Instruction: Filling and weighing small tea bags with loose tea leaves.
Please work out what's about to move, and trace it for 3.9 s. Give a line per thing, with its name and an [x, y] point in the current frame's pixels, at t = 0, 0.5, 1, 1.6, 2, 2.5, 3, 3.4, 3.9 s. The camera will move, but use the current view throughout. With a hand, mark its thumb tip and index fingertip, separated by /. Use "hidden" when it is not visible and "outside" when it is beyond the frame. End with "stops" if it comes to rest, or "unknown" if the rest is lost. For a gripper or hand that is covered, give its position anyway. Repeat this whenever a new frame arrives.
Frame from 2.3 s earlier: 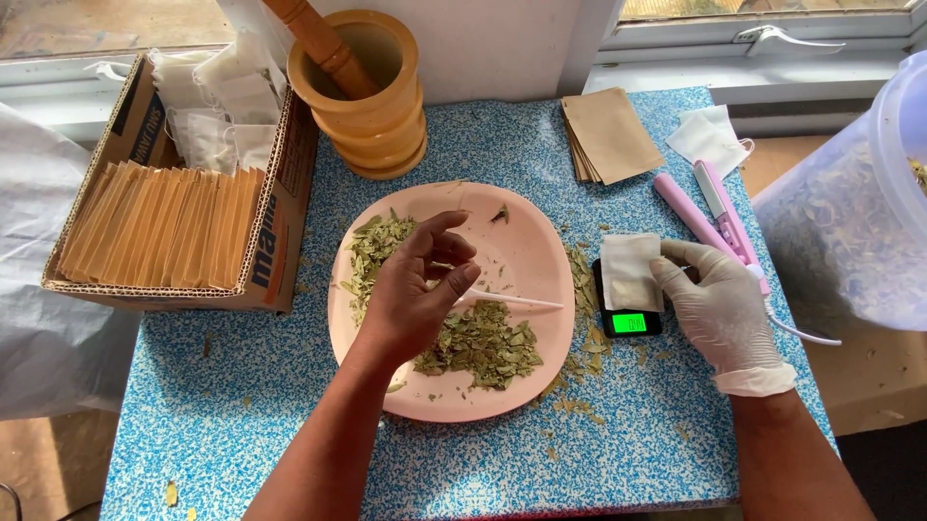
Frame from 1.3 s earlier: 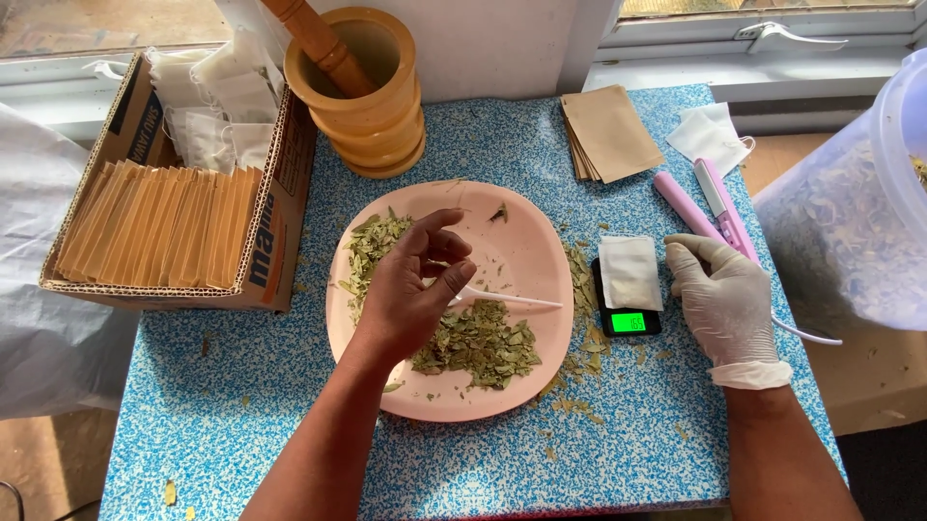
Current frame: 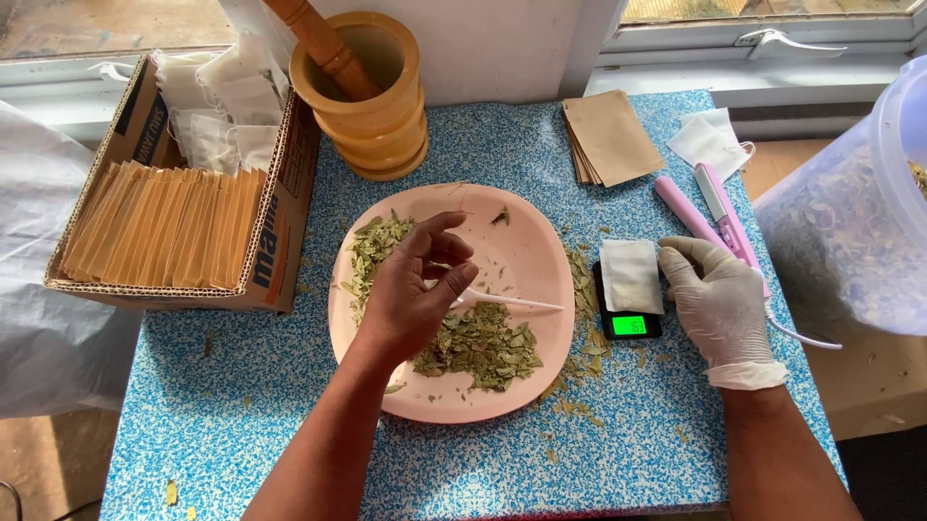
white drawstring tea bag: [630, 276] [635, 272] [480, 250] [383, 223] [390, 226] [425, 242] [440, 250] [434, 252] [447, 234]
white plastic spoon: [500, 300] [500, 300] [500, 300] [475, 293] [461, 302] [529, 213] [504, 239] [495, 247] [509, 231]
left hand: [470, 268]/[465, 219] [461, 264]/[454, 216] [454, 273]/[451, 218] [358, 216]/[364, 213] [363, 219]/[377, 217] [403, 236]/[405, 234] [424, 247]/[423, 233] [428, 255]/[421, 214] [421, 257]/[407, 213]
right hand: [662, 252]/[657, 243] [659, 254]/[669, 222] [509, 259]/[511, 210] [475, 306]/[483, 292] [465, 313]/[465, 306] [532, 219]/[537, 195] [486, 238]/[492, 212] [489, 253]/[495, 230] [501, 239]/[512, 216]

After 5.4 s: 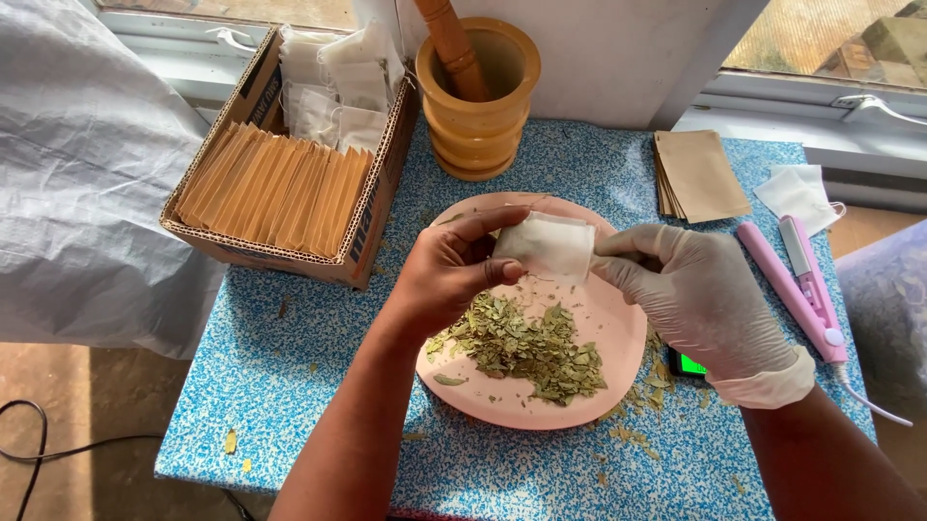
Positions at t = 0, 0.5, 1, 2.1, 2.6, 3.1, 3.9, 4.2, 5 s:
white drawstring tea bag: [546, 247] [548, 250] [534, 236] [479, 198] [530, 235] [542, 250] stops
white plastic spoon: [594, 258] [593, 263] [603, 251] [526, 319] [542, 326] stops
left hand: [520, 275]/[525, 214] [514, 260]/[526, 212] [500, 247]/[506, 203] [475, 217]/[474, 206] [545, 259]/[535, 235] [542, 259]/[540, 246] [549, 258]/[543, 254] stops
right hand: [594, 268]/[590, 252] [593, 278]/[590, 258] [611, 262]/[603, 251] [531, 319]/[528, 314] [563, 267]/[579, 240] [564, 254]/[567, 246] [558, 258]/[556, 246] [564, 258]/[563, 248] [566, 263]/[565, 252]

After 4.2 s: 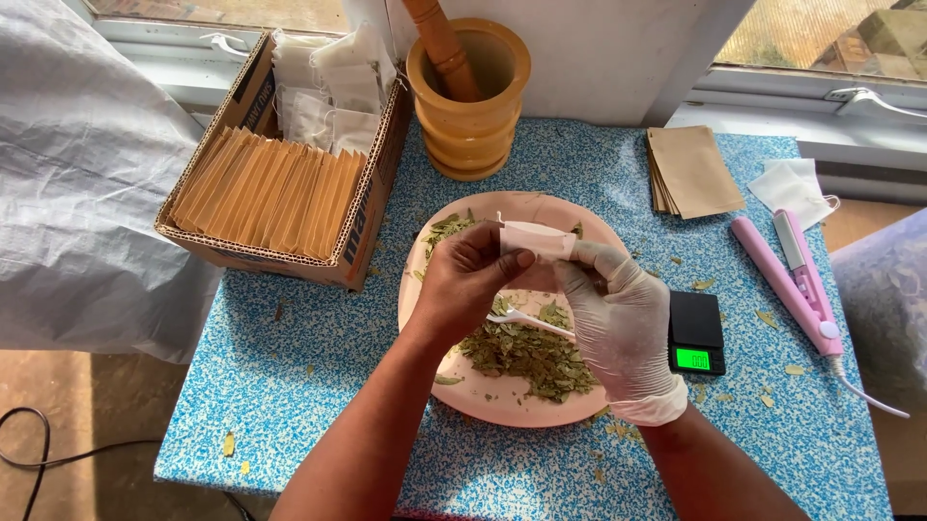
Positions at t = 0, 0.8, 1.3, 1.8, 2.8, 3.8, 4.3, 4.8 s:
white drawstring tea bag: [539, 247] [541, 252] [695, 273] [706, 302] [700, 307] stops
right hand: [556, 256]/[554, 246] [558, 261]/[558, 250] [712, 284]/[720, 258] [727, 310]/[729, 287] [758, 293]/[757, 275] [753, 293]/[753, 275] [752, 295]/[752, 277] [745, 288]/[747, 267]

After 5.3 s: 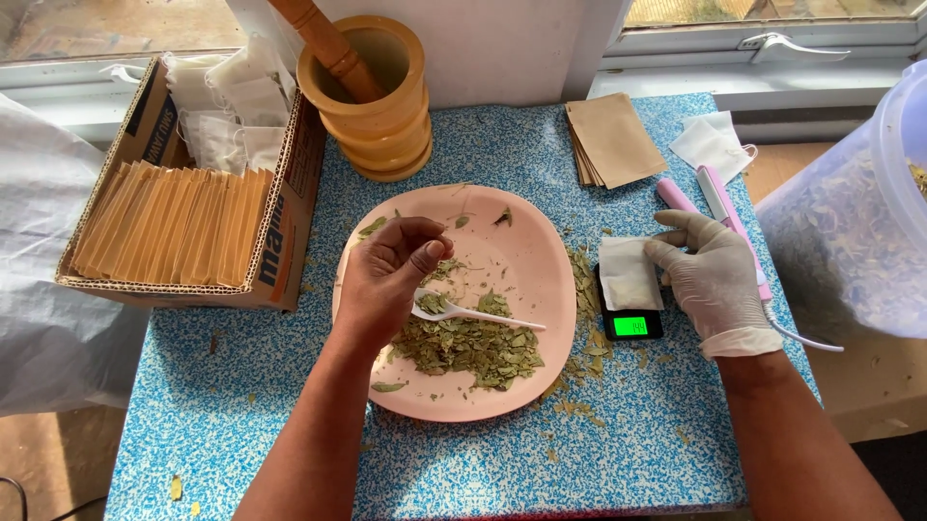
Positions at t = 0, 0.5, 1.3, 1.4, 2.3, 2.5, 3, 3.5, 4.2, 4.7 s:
white drawstring tea bag: [630, 274] [563, 252] [381, 225] [381, 224] [432, 253] [434, 248] [440, 230] [447, 231] [446, 234] [449, 240]
white plastic spoon: [481, 316] [481, 316] [462, 305] [466, 300] [482, 235] [470, 245] [502, 212] [503, 221] [509, 224] [508, 230]
left hand: [441, 246]/[443, 233] [463, 267]/[462, 237] [368, 218]/[370, 219] [367, 216]/[371, 219] [420, 243]/[421, 232] [425, 246]/[425, 220] [421, 259]/[410, 209] [420, 255]/[419, 222] [416, 250]/[423, 210] [420, 248]/[426, 220]
right hand: [645, 241]/[651, 215] [596, 250]/[612, 199] [460, 313]/[465, 306] [467, 307]/[471, 296] [449, 235]/[493, 221] [448, 247]/[461, 236] [484, 218]/[495, 201] [489, 231]/[491, 220] [494, 241]/[489, 227] [491, 248]/[486, 234]

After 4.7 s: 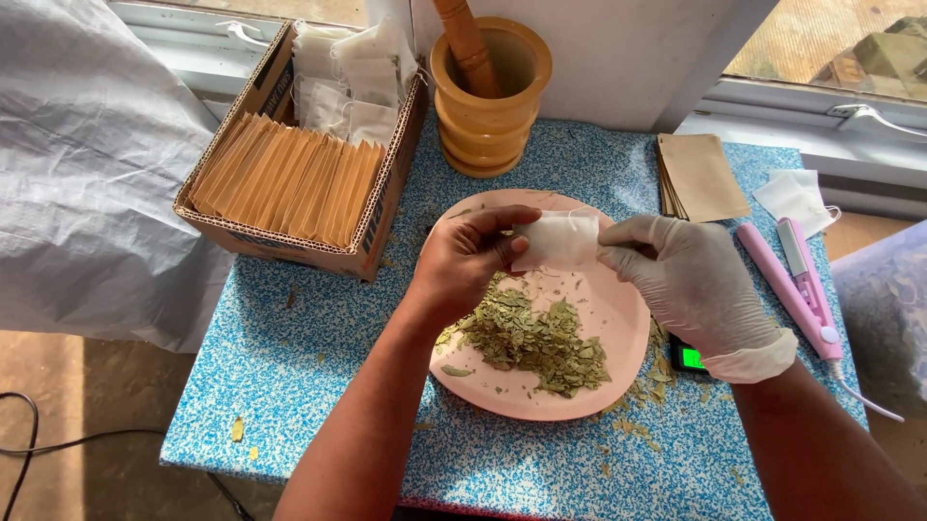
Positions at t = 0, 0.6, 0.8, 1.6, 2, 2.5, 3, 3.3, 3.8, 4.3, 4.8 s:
white drawstring tea bag: [556, 242] [546, 234] [540, 241] [511, 211] [518, 210] [576, 234] [560, 246] [557, 241] [576, 259] [579, 264] [612, 280]
white plastic spoon: [598, 245] [606, 242] [595, 249] [571, 283] [555, 289] [568, 295] stops
left hand: [527, 244]/[537, 219] [516, 230]/[527, 210] [535, 246]/[533, 206] [488, 206]/[484, 198] [491, 204]/[496, 206] [541, 240]/[548, 235] [554, 253]/[551, 248] [551, 249]/[549, 246] [576, 266]/[573, 256] [583, 268]/[578, 260] [595, 289]/[593, 275]
right hand: [601, 256]/[595, 243] [616, 253]/[606, 246] [602, 261]/[593, 246] [579, 287]/[571, 277] [554, 279]/[559, 249] [586, 257]/[589, 232] [623, 261]/[624, 235] [738, 311]/[739, 283] [749, 354]/[750, 326] [768, 349]/[772, 324] [637, 309]/[651, 275]

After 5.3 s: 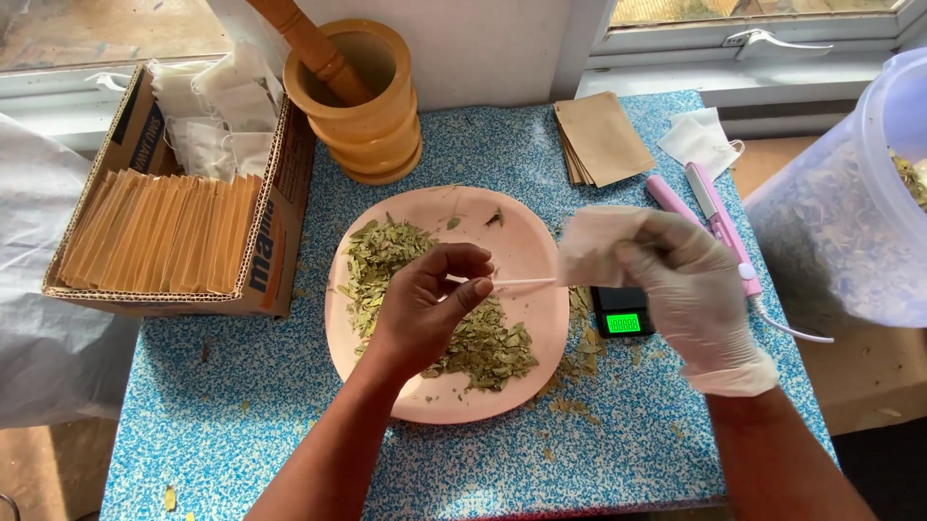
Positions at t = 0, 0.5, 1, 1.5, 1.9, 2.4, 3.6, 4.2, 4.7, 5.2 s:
white drawstring tea bag: [600, 246] [639, 258] [631, 263] [629, 265] [623, 268] stops
right hand: [616, 241]/[623, 224] [650, 260]/[654, 235] [646, 264]/[646, 238] [641, 259]/[643, 247] [632, 265]/[638, 244] [647, 257]/[661, 230] [657, 253]/[662, 231] [657, 253]/[662, 231] [657, 253]/[663, 231] [637, 243]/[650, 227]

